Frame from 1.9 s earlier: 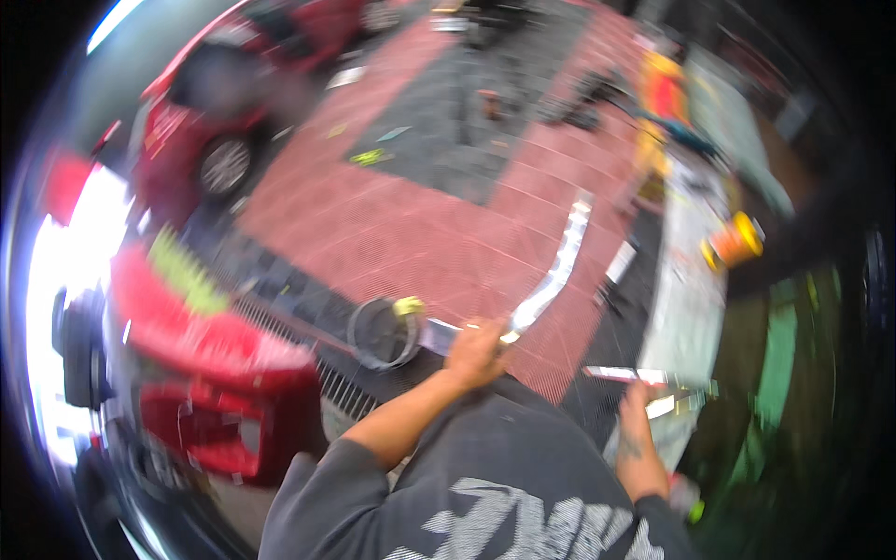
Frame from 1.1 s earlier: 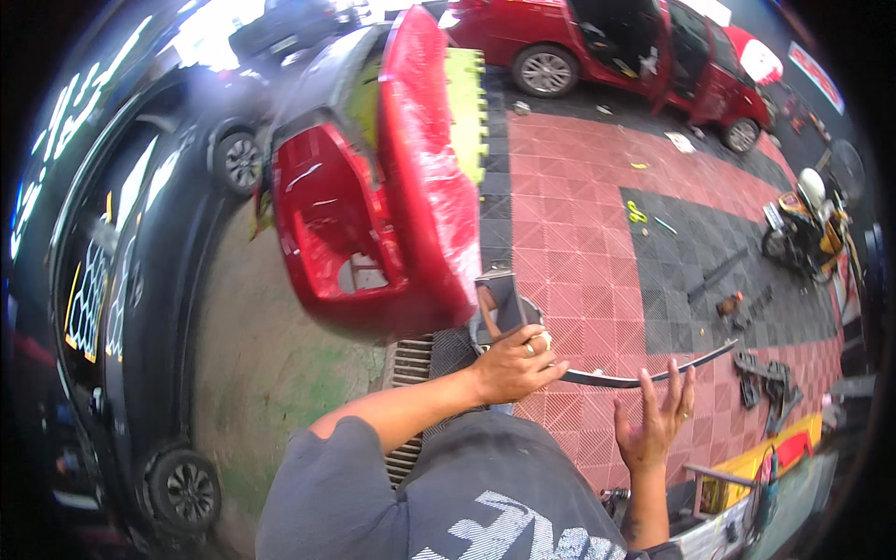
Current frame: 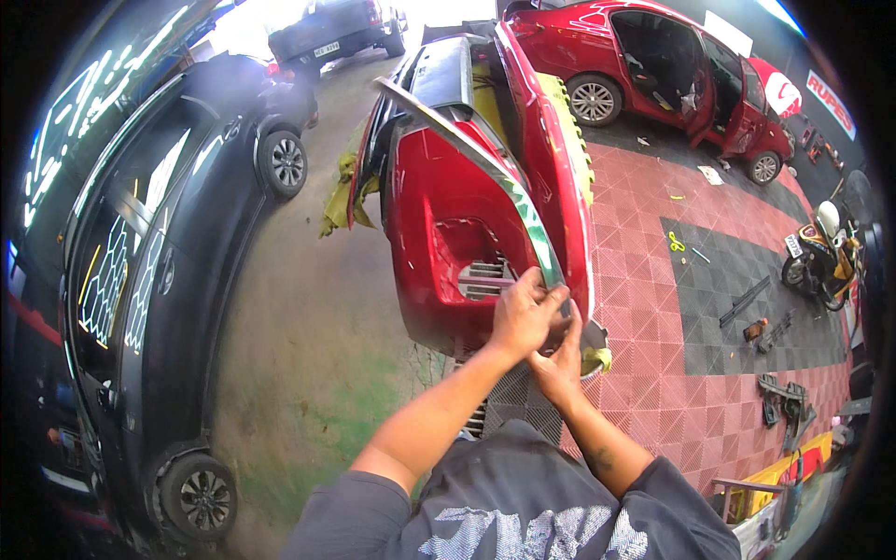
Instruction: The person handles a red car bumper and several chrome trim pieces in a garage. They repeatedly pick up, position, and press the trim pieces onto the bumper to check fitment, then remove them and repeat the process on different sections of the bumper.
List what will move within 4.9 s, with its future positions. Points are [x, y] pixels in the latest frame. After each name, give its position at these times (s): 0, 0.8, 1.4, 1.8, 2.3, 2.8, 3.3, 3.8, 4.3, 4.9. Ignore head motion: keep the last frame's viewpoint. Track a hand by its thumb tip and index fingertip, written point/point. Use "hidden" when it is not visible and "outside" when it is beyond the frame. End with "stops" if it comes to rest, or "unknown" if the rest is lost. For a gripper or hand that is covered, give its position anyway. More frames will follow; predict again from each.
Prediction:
curved chrome trim piece: [501, 178] [431, 112] [380, 86] [426, 101] [428, 172] [316, 115] [254, 128] [303, 107] [328, 64] [397, 43]
left hand: [563, 289]/[553, 289] [319, 253]/[312, 249] [339, 228]/[345, 240] [348, 209]/[347, 220] [320, 265]/[314, 272] [268, 224]/[272, 210] [230, 152]/[229, 146] [288, 121]/[296, 121] [333, 72]/[337, 75] [397, 43]/[400, 45]
right hand: [520, 346]/[574, 302] [547, 103]/[543, 63] [439, 54]/[442, 9] [418, 233]/[460, 201] [307, 237]/[338, 209] [254, 196]/[265, 183] [264, 125]/[264, 117] [307, 94]/[307, 96] [324, 76]/[337, 66] [365, 59]/[375, 57]

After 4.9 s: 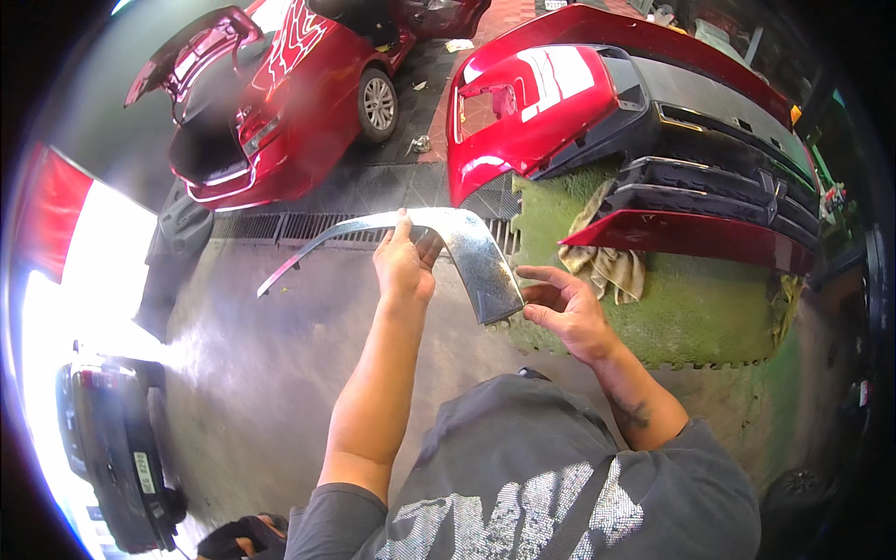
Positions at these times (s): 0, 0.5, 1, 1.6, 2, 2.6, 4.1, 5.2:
curved chrome trim piece: [392, 218] [437, 159] [589, 78] [598, 79] [605, 96] [584, 72] [576, 82] [568, 86]
left hand: [402, 214]/[409, 210] [419, 137]/[436, 133] [454, 165]/[468, 171] [419, 97]/[424, 98] [445, 80]/[446, 81] [465, 87]/[476, 59] stops
right hand: [527, 310]/[519, 272] [483, 208]/[506, 150] [621, 135]/[661, 100] [647, 82]/[664, 54] [638, 76]/[656, 50] [623, 66]/[649, 48] [615, 75]/[631, 54] [621, 76]/[630, 69]

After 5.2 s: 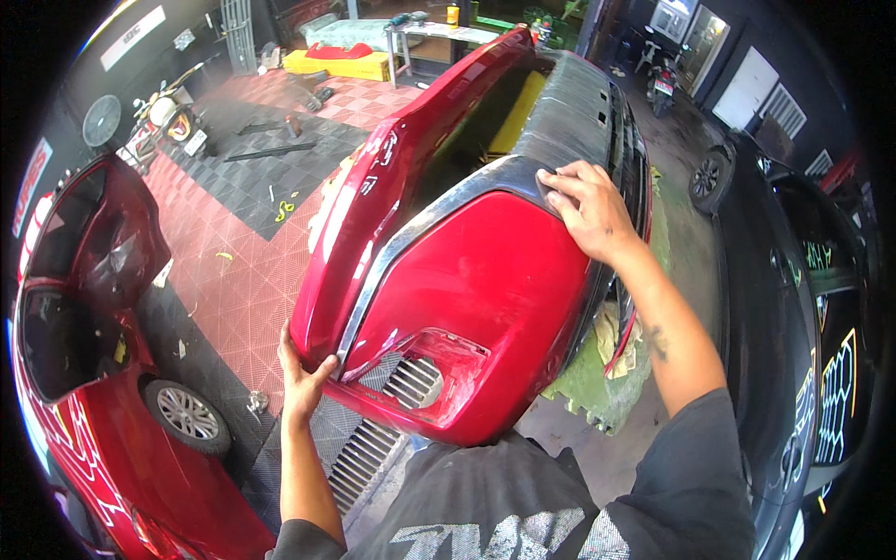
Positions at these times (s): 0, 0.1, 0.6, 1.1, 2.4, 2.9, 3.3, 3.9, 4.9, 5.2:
curved chrome trim piece: [406, 235] [407, 234] [411, 209] [384, 216] [499, 189] [490, 177] [442, 245] stops
red car bumper with grille: [490, 231] [490, 231] [490, 231] [490, 231] [496, 218] [490, 221] [492, 226] [495, 245] [475, 282] [471, 276]
left hand: [334, 360]/[286, 320] [336, 358]/[287, 319] [333, 355]/[287, 316] [270, 341]/[261, 335] [498, 148]/[462, 188] [495, 143]/[465, 165] [267, 299]/[266, 297] [291, 335]/[297, 304] [306, 379]/[335, 364] [306, 379]/[331, 361]
right hand: [552, 198]/[544, 177] [554, 199]/[544, 178] [548, 200]/[554, 170] [649, 316]/[649, 308] [573, 302]/[570, 291] [576, 300]/[569, 287] [578, 301]/[572, 286] [615, 313]/[617, 308] [325, 325]/[352, 343] [334, 249]/[360, 287]

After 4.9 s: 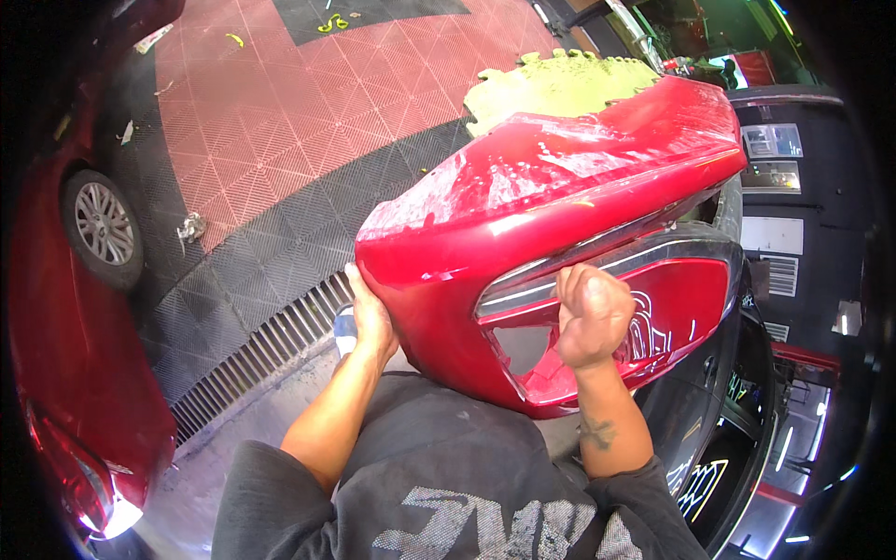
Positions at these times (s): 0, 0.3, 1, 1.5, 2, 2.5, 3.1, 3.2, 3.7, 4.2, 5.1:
red car bumper with grille: [574, 252] [575, 245] [592, 233] [596, 222] [596, 221] [567, 198] [571, 143] stops
left hand: [347, 262]/[382, 252] [347, 262]/[379, 246] [339, 264]/[369, 246] [322, 258]/[361, 242] [317, 257]/[364, 237] [311, 238]/[356, 233] [319, 263]/[335, 269] [334, 299]/[335, 303] [450, 450]/[433, 435] [496, 449]/[477, 440] [656, 389]/[644, 386]
right hand: [580, 280]/[581, 314] [740, 284]/[708, 317] [849, 290]/[826, 304] [800, 217]/[798, 211] [807, 275]/[814, 271] [732, 362]/[740, 359] [424, 483]/[423, 476] [448, 470]/[450, 465] [487, 496]/[497, 494] [526, 482]/[529, 479] [607, 430]/[606, 428]

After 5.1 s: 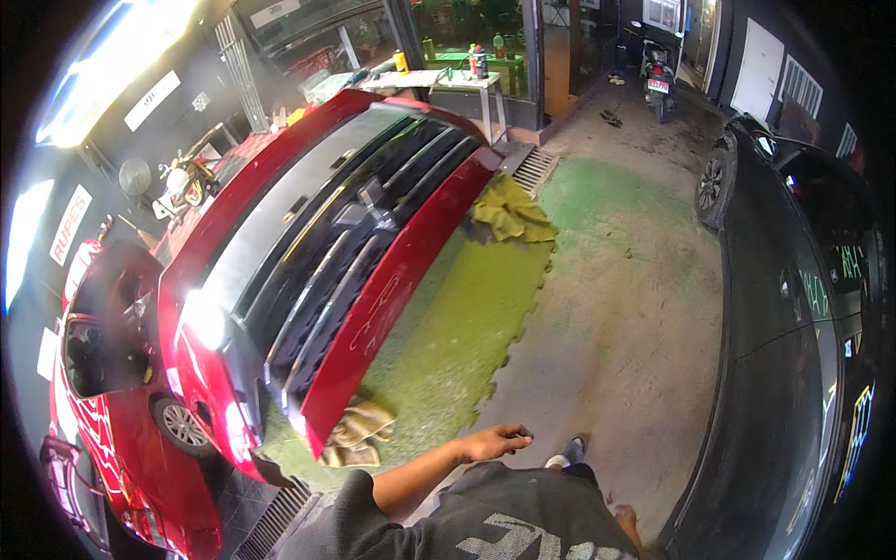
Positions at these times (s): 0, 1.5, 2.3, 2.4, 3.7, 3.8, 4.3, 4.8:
curved chrome trim piece: hidden [440, 76] [440, 76] [440, 76] [435, 63] [427, 59] [409, 51] [403, 60]
left hand: [533, 443]/[532, 443] [564, 140]/[557, 143] [462, 111]/[460, 116] [459, 113]/[457, 118] [413, 98]/[414, 101] [416, 89]/[417, 93] [412, 60]/[408, 63] [419, 63]/[408, 67]
right hand: [619, 507]/[619, 505] [656, 197]/[655, 200] [514, 119]/[516, 122] [509, 117]/[510, 120] [436, 68]/[437, 69] [429, 62]/[430, 63] [409, 54]/[409, 55] [398, 66]/[398, 67]

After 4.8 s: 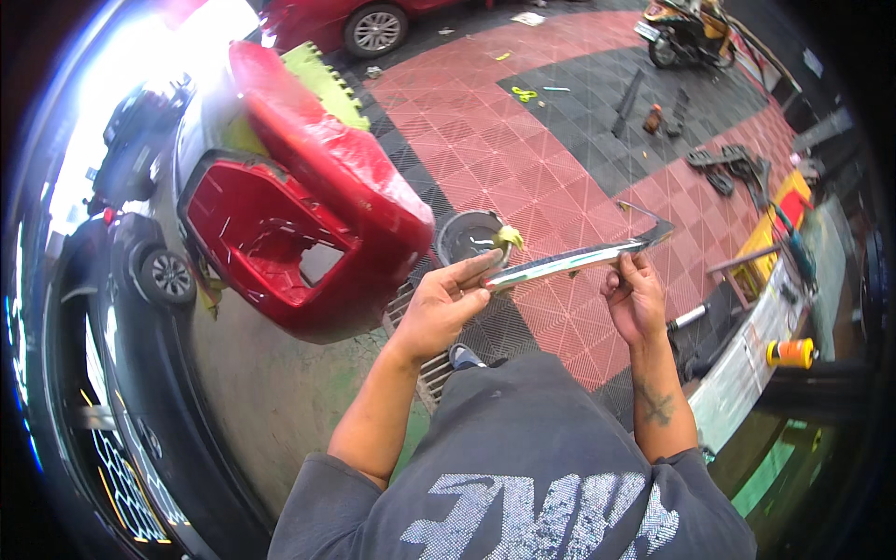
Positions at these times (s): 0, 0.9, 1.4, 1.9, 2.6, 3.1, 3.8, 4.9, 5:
curved chrome trim piece: [588, 256] [495, 103] [312, 54] [233, 136] [240, 158] [254, 169] [273, 181] stops
left hand: [487, 295]/[498, 255] [425, 262]/[432, 238] [395, 279]/[379, 262] [346, 391]/[335, 382] [274, 361]/[266, 351] [203, 297]/[200, 286] [239, 184]/[241, 152] [252, 170]/[253, 157] [259, 168]/[255, 158]
right hand: [627, 256]/[624, 252] [494, 153]/[497, 140] [387, 109]/[380, 92] [268, 156]/[269, 149] [274, 180]/[273, 166] [315, 170]/[319, 152] [340, 254]/[349, 241] stops

